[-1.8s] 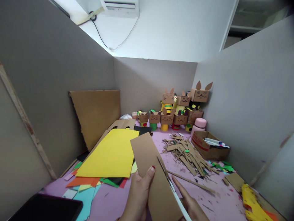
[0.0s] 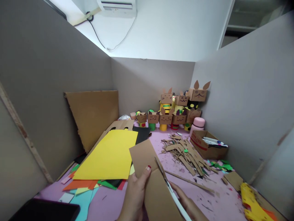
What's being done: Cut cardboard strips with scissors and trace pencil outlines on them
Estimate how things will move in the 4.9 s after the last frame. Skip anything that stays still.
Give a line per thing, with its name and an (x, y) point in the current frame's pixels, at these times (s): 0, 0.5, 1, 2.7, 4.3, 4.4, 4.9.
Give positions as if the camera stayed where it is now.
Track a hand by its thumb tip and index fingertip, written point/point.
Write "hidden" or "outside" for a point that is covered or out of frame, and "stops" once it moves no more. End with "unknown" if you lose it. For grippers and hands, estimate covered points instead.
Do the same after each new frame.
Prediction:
rectangular brown cardboard piece: (154, 182) (154, 182) (158, 183) (155, 187) (157, 191) (159, 192) (162, 194)
left hand: (153, 166)/(151, 163) (153, 166)/(152, 162) (158, 170)/(156, 165) (154, 168)/(151, 164) (155, 168)/(152, 167) (158, 170)/(155, 168) (160, 173)/(159, 171)
right hand: (171, 187)/(161, 180) (168, 198)/(163, 179) (173, 189)/(166, 178) (176, 189)/(164, 176) (165, 200)/(166, 176) (167, 194)/(168, 174) (173, 197)/(167, 172)

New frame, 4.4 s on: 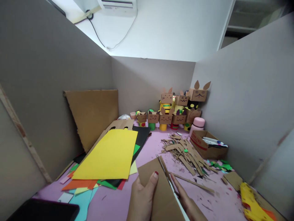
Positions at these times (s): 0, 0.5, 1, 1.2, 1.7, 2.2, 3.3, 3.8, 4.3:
rectangular brown cardboard piece: (160, 192) (162, 194) (143, 194) (145, 192) (147, 190) (147, 191) (170, 172) (167, 177) (171, 176)
white-handled scissors: (172, 185) (172, 184) (168, 207) outside outside stops
tapered cardboard offcut strip: hidden hidden (191, 182) (191, 182) (191, 182) (184, 172) hidden hidden hidden
left hand: (159, 171)/(155, 168) (160, 173)/(159, 171) (139, 158)/(141, 159) (142, 159)/(143, 161) (144, 161)/(144, 161) (144, 161)/(145, 161) (149, 162)/(146, 160) (138, 159)/(138, 162) (152, 166)/(150, 163)
right hand: (168, 194)/(168, 174) (174, 197)/(167, 172) outside/(168, 189) outside/(167, 217) (179, 206)/(173, 195) (193, 184)/(190, 183) (198, 164)/(191, 166) (195, 165)/(189, 168) (200, 164)/(196, 166)

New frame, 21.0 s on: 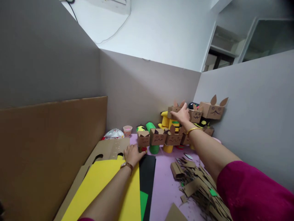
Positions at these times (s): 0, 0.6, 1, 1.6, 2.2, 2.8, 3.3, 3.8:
cardboard animal figure with yellow striped body: (173, 116) (166, 109) (155, 108) (150, 113) (151, 112) (155, 112) stops
left hand: (142, 150)/(138, 147) (140, 146)/(137, 143) (139, 146)/(137, 142) (142, 145)/(139, 141) (145, 142)/(142, 138) (150, 142)/(137, 130) (146, 139)/(138, 128) (144, 132)/(142, 128)
right hand: (172, 111)/(187, 103) (166, 110)/(185, 101) (153, 110)/(172, 100) (148, 113)/(165, 105) (149, 113)/(167, 105) (153, 113)/(171, 106) stops

